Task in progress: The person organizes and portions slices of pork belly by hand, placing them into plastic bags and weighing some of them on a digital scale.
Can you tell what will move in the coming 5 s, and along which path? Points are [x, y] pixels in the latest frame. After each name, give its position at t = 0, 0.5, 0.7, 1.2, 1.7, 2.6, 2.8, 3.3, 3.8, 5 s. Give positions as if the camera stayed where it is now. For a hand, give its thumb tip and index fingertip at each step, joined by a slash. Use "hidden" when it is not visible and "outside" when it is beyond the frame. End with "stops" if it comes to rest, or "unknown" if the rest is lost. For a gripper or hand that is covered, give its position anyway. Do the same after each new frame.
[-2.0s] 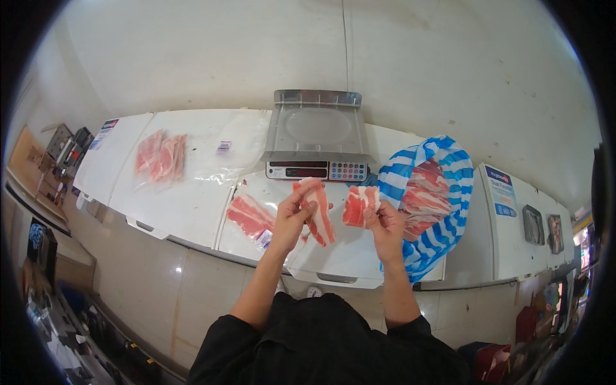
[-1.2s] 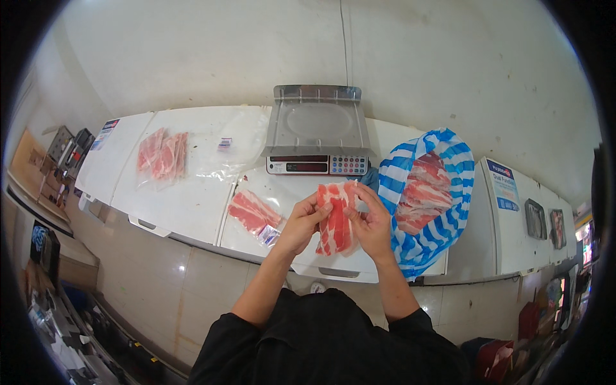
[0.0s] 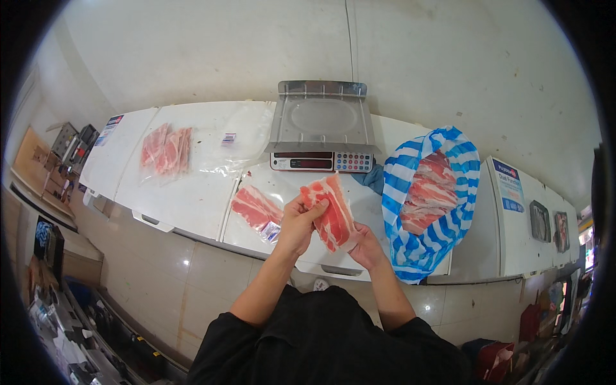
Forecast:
clear labeled plastic bag of pork belly: [265, 216] [265, 216] [265, 216] [265, 216] [270, 212] [250, 193] [251, 191] [259, 195] [266, 205] [268, 213]
stack of red pork belly slices: [330, 212] [322, 220] [326, 227] [325, 258] [349, 262] [271, 193] [271, 192] [275, 195] [278, 198] [272, 194]
left hand: [323, 200]/[325, 194] [306, 200]/[310, 199] [301, 207]/[307, 209] [291, 237]/[299, 238] [307, 247]/[300, 243] [303, 243]/[302, 238] [304, 248]/[305, 242] [262, 194]/[263, 184] [260, 197]/[261, 186] [270, 252]/[272, 253]
right hand: [349, 229]/[337, 219] [333, 242]/[338, 226] [360, 239]/[346, 226] [343, 240]/[311, 240] [366, 256]/[342, 250] [281, 192]/[266, 187] [276, 196]/[265, 193] [281, 198]/[274, 193] [306, 243]/[297, 226] [276, 220]/[266, 201]

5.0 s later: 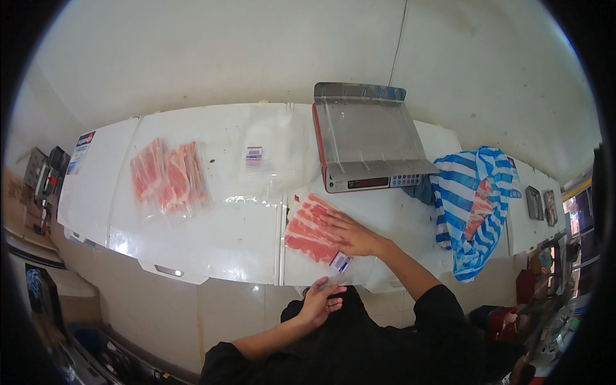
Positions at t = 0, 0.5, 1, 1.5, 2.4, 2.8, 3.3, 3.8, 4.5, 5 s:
bunch of fat-streaked pork belly slices: hidden hidden hidden hidden [468, 182] [472, 183] [487, 186] [412, 246] [394, 250] [401, 255]
left hand: [336, 281]/[329, 278] [344, 268]/[348, 271] [386, 263]/[382, 265] [384, 274]/[382, 279] [399, 272]/[396, 276] [402, 269]/[399, 274] [400, 269]/[398, 274] [397, 238]/[405, 224] [365, 246]/[369, 237] [389, 248]/[389, 239]
right hand: [336, 247]/[321, 228] [332, 248]/[321, 230] [361, 236]/[342, 233] [454, 248]/[452, 243] [468, 206]/[464, 194] [471, 198]/[469, 190] [494, 186]/[492, 181] [423, 245]/[422, 243] [421, 247]/[412, 246] [414, 252]/[409, 240]

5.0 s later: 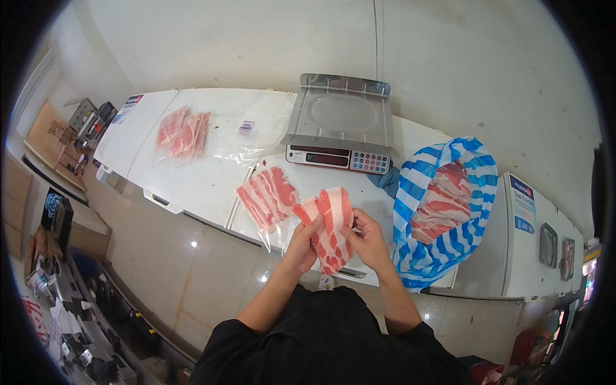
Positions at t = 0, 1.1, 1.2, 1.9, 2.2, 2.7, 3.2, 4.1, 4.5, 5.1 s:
bunch of fat-streaked pork belly slices: [329, 226] [345, 233] [353, 232] [447, 210] stops
single pork belly slice: hidden hidden hidden hidden hidden hidden hidden [458, 206] [377, 236] [322, 241]
left hand: [318, 216]/[326, 211] [348, 230]/[344, 211] [353, 231]/[348, 209] [260, 209]/[258, 205] [261, 220]/[259, 213] [252, 210]/[266, 210] [233, 210]/[242, 204] [267, 219]/[269, 215] [341, 226]/[344, 212] [304, 213]/[297, 198]
right hand: [343, 227]/[341, 214] [349, 253]/[351, 233] [353, 253]/[355, 235] [358, 241]/[362, 227] [317, 227]/[325, 218] [279, 201]/[286, 207] [280, 264]/[280, 254] [455, 215]/[468, 205] [387, 243]/[384, 223] [345, 252]/[342, 237]

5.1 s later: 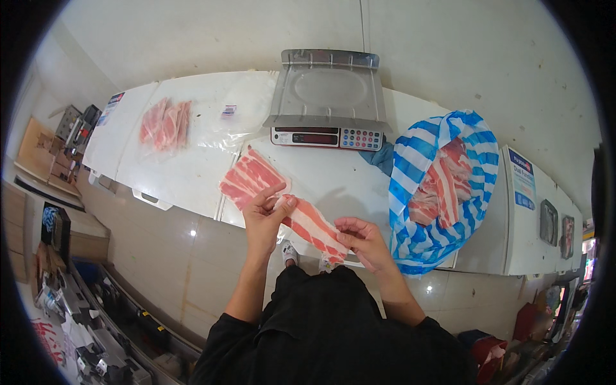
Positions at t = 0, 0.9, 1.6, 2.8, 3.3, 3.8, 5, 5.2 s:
bunch of fat-streaked pork belly slices: [444, 191] [444, 191] [444, 191] [444, 191] [444, 191] [447, 192] [412, 211] [415, 212]
single pork belly slice: [314, 228] [331, 231] [318, 240] [256, 206] stops
left hand: [291, 200]/[284, 184] [289, 220]/[284, 204] [290, 228]/[288, 223] [248, 195]/[244, 190] [248, 197]/[243, 191] [245, 195]/[243, 196] [408, 222]/[409, 199] [412, 221]/[413, 197]
right hand: [339, 238]/[335, 222] [377, 232]/[340, 212] [351, 243]/[328, 227] [290, 224]/[292, 215] [299, 228]/[300, 225] [450, 199]/[460, 193] [426, 218]/[423, 204] [429, 217]/[426, 203]

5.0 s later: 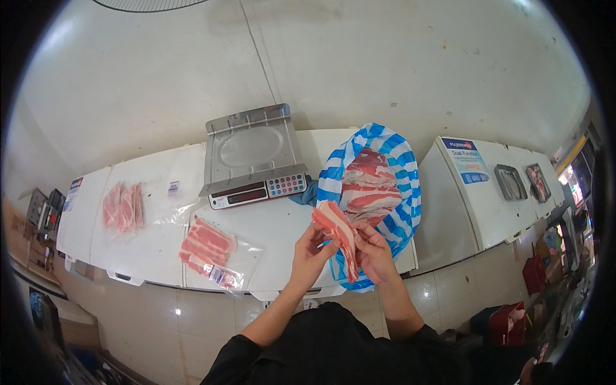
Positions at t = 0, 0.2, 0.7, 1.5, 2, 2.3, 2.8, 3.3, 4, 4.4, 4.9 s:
bunch of fat-streaked pork belly slices: [340, 234] [344, 233] [345, 236] [355, 230] [401, 217] [433, 202] [345, 219] [306, 245] [313, 244] [307, 251] [305, 263]
left hand: [339, 244]/[334, 224] [342, 242]/[338, 221] [342, 247]/[340, 228] [352, 236]/[351, 223] [361, 214]/[358, 206] [361, 210]/[356, 199] [345, 232]/[344, 226] [302, 238]/[300, 238] [311, 234]/[313, 223] [302, 235]/[308, 227] [287, 235]/[291, 231]
right hand: [358, 235]/[351, 224] [361, 234]/[354, 222] [346, 253]/[352, 232] [355, 242]/[361, 229] [409, 210]/[411, 209] [435, 203]/[437, 206] [350, 225]/[356, 217] [310, 247]/[307, 240] [326, 239]/[324, 236] [317, 248]/[323, 239] [323, 268]/[331, 253]

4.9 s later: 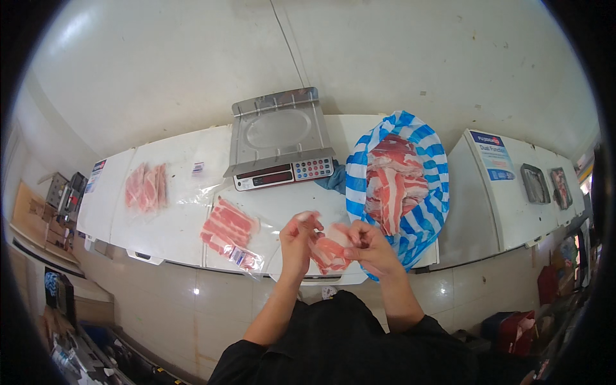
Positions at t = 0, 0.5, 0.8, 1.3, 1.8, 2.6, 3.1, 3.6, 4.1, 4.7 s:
bunch of fat-streaked pork belly slices: [327, 248] [358, 260] [313, 244] [318, 246] [308, 242] [313, 265] [310, 272] [253, 235] [246, 236] [243, 234]
left hand: [311, 220]/[315, 216] [255, 203]/[266, 195] [292, 223]/[307, 216] [319, 243]/[323, 228] [300, 238]/[298, 219] [264, 251]/[267, 248] [267, 261]/[265, 256] [266, 259]/[266, 254] [225, 236]/[223, 231] [230, 240]/[224, 232]
right hand: [345, 254]/[354, 240] [360, 274]/[355, 249] [330, 261]/[325, 229] [328, 248]/[323, 216] [337, 219]/[305, 214] [333, 249]/[304, 252] [327, 258]/[305, 259] [284, 241]/[271, 240] [258, 226]/[248, 228] [285, 257]/[280, 245]

